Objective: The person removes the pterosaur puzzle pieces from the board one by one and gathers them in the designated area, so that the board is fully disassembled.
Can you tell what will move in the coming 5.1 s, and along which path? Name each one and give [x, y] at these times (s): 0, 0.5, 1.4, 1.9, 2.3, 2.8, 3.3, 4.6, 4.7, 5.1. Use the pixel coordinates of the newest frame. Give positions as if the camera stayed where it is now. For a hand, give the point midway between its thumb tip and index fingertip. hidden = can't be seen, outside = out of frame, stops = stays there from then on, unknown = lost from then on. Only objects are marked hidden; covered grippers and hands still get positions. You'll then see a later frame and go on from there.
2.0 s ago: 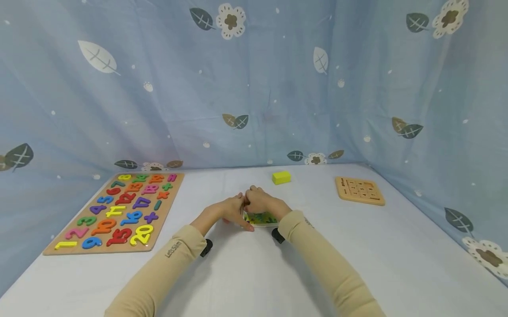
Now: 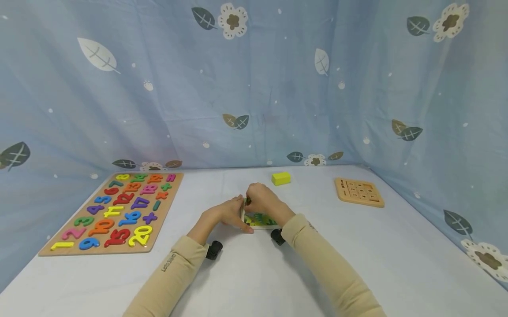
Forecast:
puzzle piece with brown and green patch: [248, 201] [263, 195] [285, 200] [286, 202] [285, 203] hidden hidden hidden hidden hidden
right hand: [247, 208] [259, 201] [281, 206] [282, 208] [282, 207] [265, 204] [254, 209] stops

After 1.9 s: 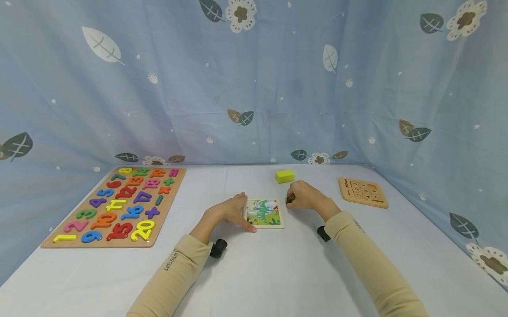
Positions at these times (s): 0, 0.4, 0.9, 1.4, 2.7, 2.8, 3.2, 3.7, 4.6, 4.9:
puzzle piece with teal pterosaur head: [264, 203] [264, 203] [264, 203] [263, 200] [264, 201] [264, 201] [264, 201] [263, 198] [279, 194] [290, 194]
right hand: [286, 206] [285, 206] [268, 201] [257, 206] [256, 206] [256, 205] [256, 205] [257, 204] [276, 201] [288, 202]

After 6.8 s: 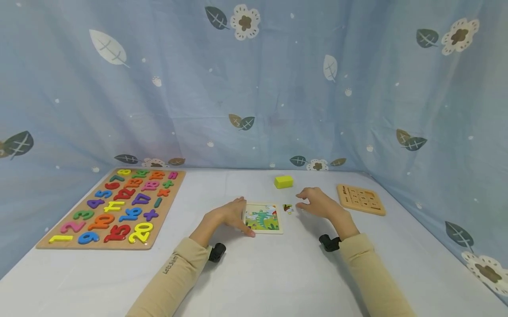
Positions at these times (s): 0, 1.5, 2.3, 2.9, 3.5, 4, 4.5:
right hand: [295, 203] [265, 211] [269, 213] [269, 212] [268, 212] [270, 212] [264, 211]

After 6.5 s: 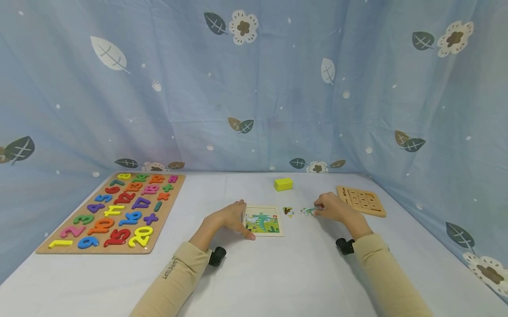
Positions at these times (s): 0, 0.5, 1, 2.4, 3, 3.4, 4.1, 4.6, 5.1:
right hand: [314, 214] [321, 216] [320, 213] [274, 211] [245, 219] [246, 227] [244, 225] [245, 223] [243, 220]

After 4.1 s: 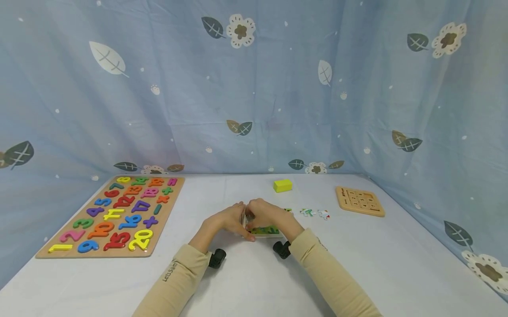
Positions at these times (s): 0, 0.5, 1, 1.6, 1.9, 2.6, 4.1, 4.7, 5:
pale puzzle piece with teal wing tip: [249, 216] [250, 215] [251, 215] [253, 214] [258, 214] [274, 217] [294, 224] hidden hidden
right hand: [244, 227] [245, 225] [243, 222] [243, 220] [249, 219] [266, 223] [288, 230] [279, 225] [266, 224]

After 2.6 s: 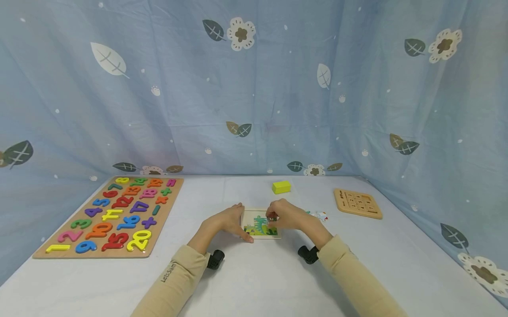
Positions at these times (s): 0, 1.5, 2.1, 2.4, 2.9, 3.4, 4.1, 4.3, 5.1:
pale puzzle piece with teal wing tip: [272, 218] [292, 225] hidden hidden hidden hidden hidden hidden hidden
right hand: [264, 225] [287, 232] [278, 227] [265, 225] [254, 225] [253, 225] [253, 225] [253, 225] [255, 220]

